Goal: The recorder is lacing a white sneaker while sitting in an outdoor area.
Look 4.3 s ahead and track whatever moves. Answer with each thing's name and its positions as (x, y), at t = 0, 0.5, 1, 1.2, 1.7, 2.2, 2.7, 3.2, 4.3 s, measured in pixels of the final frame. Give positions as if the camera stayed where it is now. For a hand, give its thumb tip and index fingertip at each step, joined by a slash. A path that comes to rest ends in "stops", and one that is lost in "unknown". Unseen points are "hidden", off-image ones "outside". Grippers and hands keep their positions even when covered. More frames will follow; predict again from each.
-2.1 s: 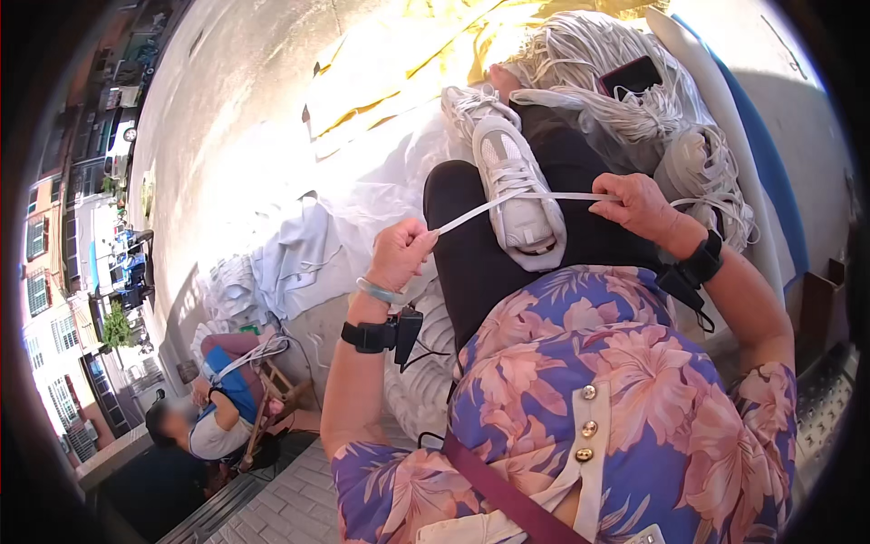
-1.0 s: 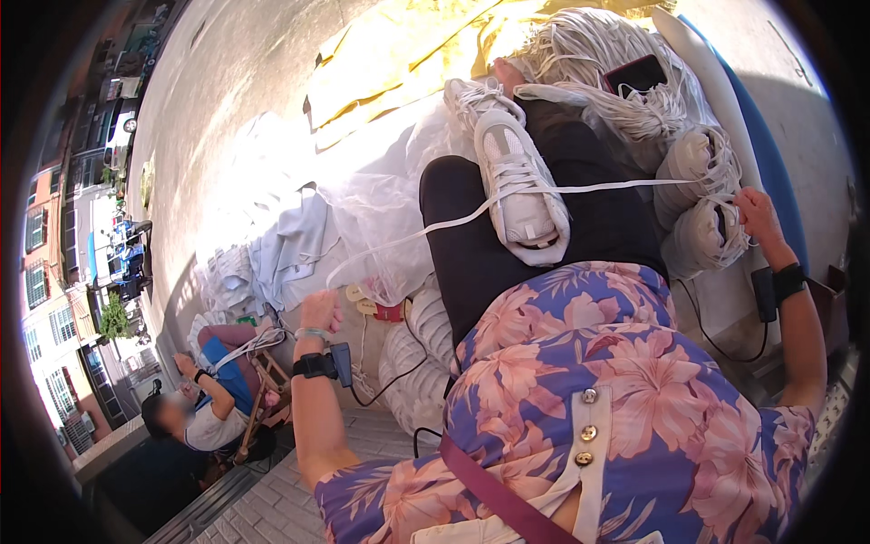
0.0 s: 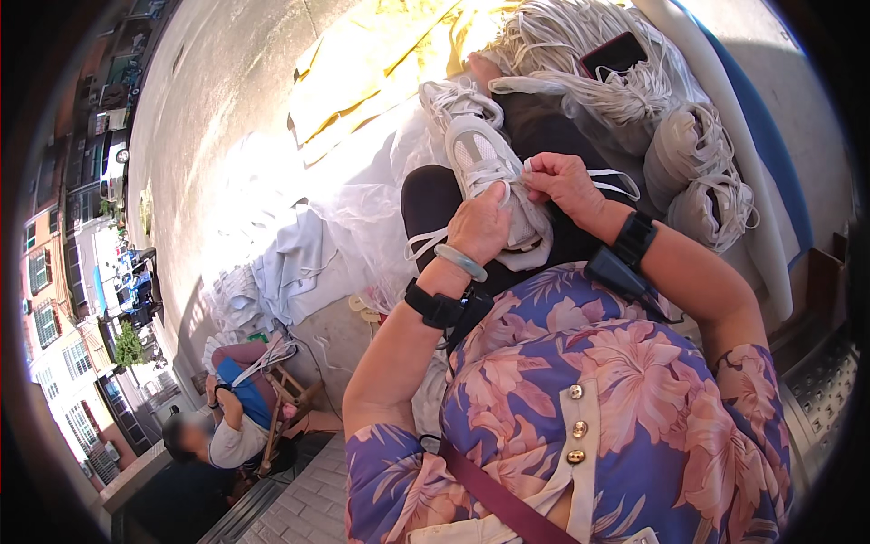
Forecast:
white shoelace: (499, 177) (499, 177) (498, 178) (494, 184) (481, 186) (482, 182) (482, 180) (484, 181) (499, 187)
left hand: (505, 208)/(500, 190) (503, 209)/(499, 195) (493, 201)/(497, 209) (385, 202)/(399, 200) (451, 200)/(452, 212) (464, 193)/(454, 197) (471, 190)/(460, 191) (503, 226)/(473, 200) (494, 203)/(484, 194)
right hand: (524, 176)/(522, 178) (519, 178)/(518, 181) (519, 188)/(531, 184) (526, 194)/(541, 192) (511, 211)/(499, 203) (516, 207)/(492, 192) (519, 207)/(494, 190) (510, 205)/(504, 202) (573, 200)/(583, 201)

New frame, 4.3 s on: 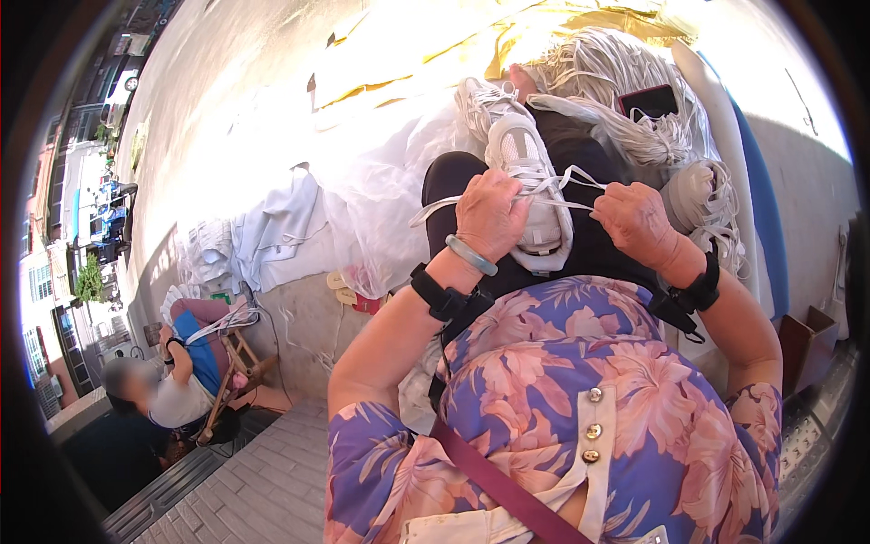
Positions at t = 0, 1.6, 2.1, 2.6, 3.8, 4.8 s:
white shoelace: (534, 188) (532, 186) (530, 186) (528, 184) (527, 178) (517, 180)
left hand: (524, 201)/(517, 191) (504, 220)/(505, 207) (505, 210)/(504, 201) (512, 211)/(510, 205) (521, 198)/(520, 187) (454, 171)/(454, 170)
right hand: (601, 215)/(610, 218) (547, 221)/(555, 212) (550, 217)/(559, 209) (550, 217)/(558, 208) (553, 199)/(550, 199) (541, 202)/(540, 198)

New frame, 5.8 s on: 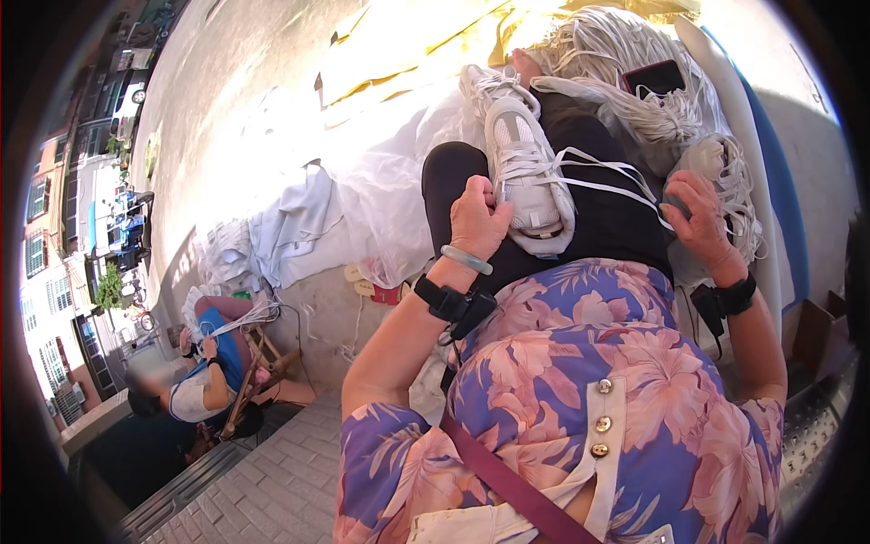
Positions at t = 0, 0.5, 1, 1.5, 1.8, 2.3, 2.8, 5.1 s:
left hand: (508, 204)/(491, 192) (518, 184)/(514, 172) (543, 180)/(535, 181) (548, 182)/(543, 183) (489, 209)/(486, 211) (374, 271)/(367, 270) (507, 190)/(498, 189) (519, 188)/(518, 178)
right hand: (672, 208)/(676, 194) (551, 199)/(558, 167) (558, 192)/(562, 181) (561, 188)/(560, 178) (567, 190)/(567, 162) (565, 191)/(568, 153) (567, 159)/(565, 156) unknown

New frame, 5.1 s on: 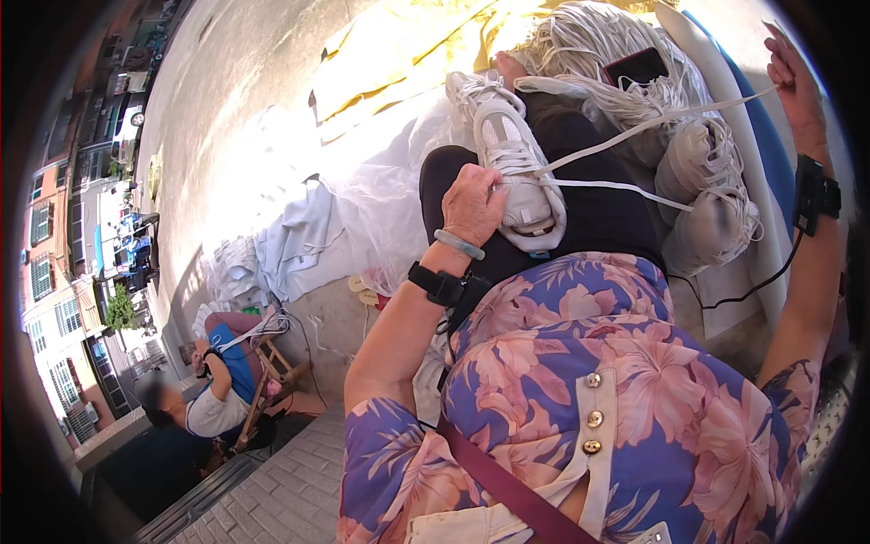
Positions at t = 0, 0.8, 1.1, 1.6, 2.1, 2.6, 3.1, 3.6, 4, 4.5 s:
white shoelace: (531, 169) (511, 164) (510, 163) (508, 161) (507, 162) (505, 163) (506, 162) (505, 160) (505, 163) (497, 160)

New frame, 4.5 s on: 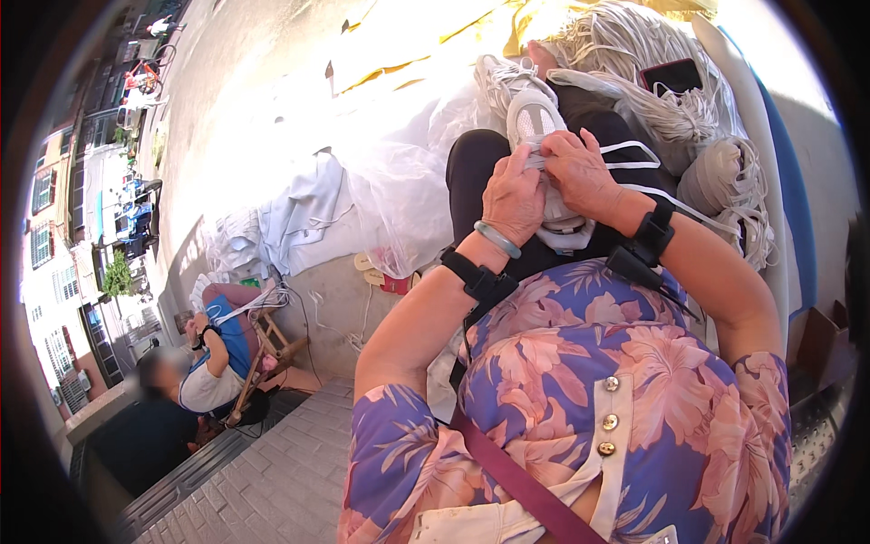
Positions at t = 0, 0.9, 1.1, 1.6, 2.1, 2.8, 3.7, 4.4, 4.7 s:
white shoelace: (538, 154) (554, 175) (563, 178) (560, 170) (550, 176) (554, 168) stops
left hand: (540, 186)/(540, 176) (487, 178)/(478, 176) (453, 197)/(446, 196) (516, 179)/(515, 179) (357, 232)/(353, 233) (540, 205)/(527, 171) (530, 192)/(526, 177) (390, 221)/(392, 218) (303, 236)/(304, 240)
right hand: (561, 178)/(552, 172) (602, 165)/(603, 159) (628, 126)/(630, 129) (632, 121)/(634, 123) (576, 183)/(578, 168) (582, 214)/(591, 187) (609, 193)/(611, 173) (751, 180)/(751, 185) (772, 170)/(775, 178)

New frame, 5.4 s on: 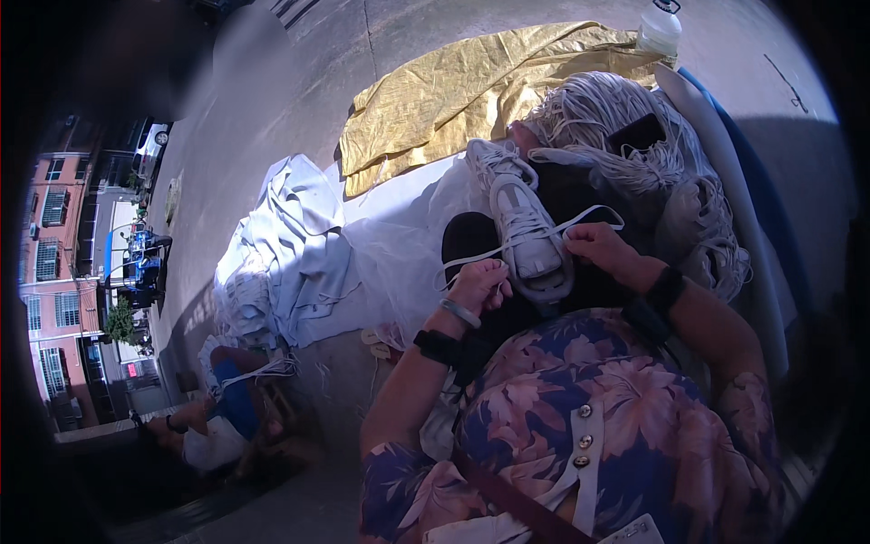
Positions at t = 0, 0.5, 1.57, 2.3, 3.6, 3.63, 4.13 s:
left hand: (505, 266)/(507, 276) (537, 257)/(535, 268) (544, 264)/(538, 268) (424, 249)/(432, 251) (511, 240)/(504, 241) (512, 239)/(504, 239) (528, 266)/(510, 247)
right hand: (567, 244)/(564, 250) (566, 231)/(567, 234) (553, 225)/(557, 227) (541, 234)/(549, 231) (537, 256)/(534, 239) (537, 256)/(534, 239) (535, 246)/(532, 244)

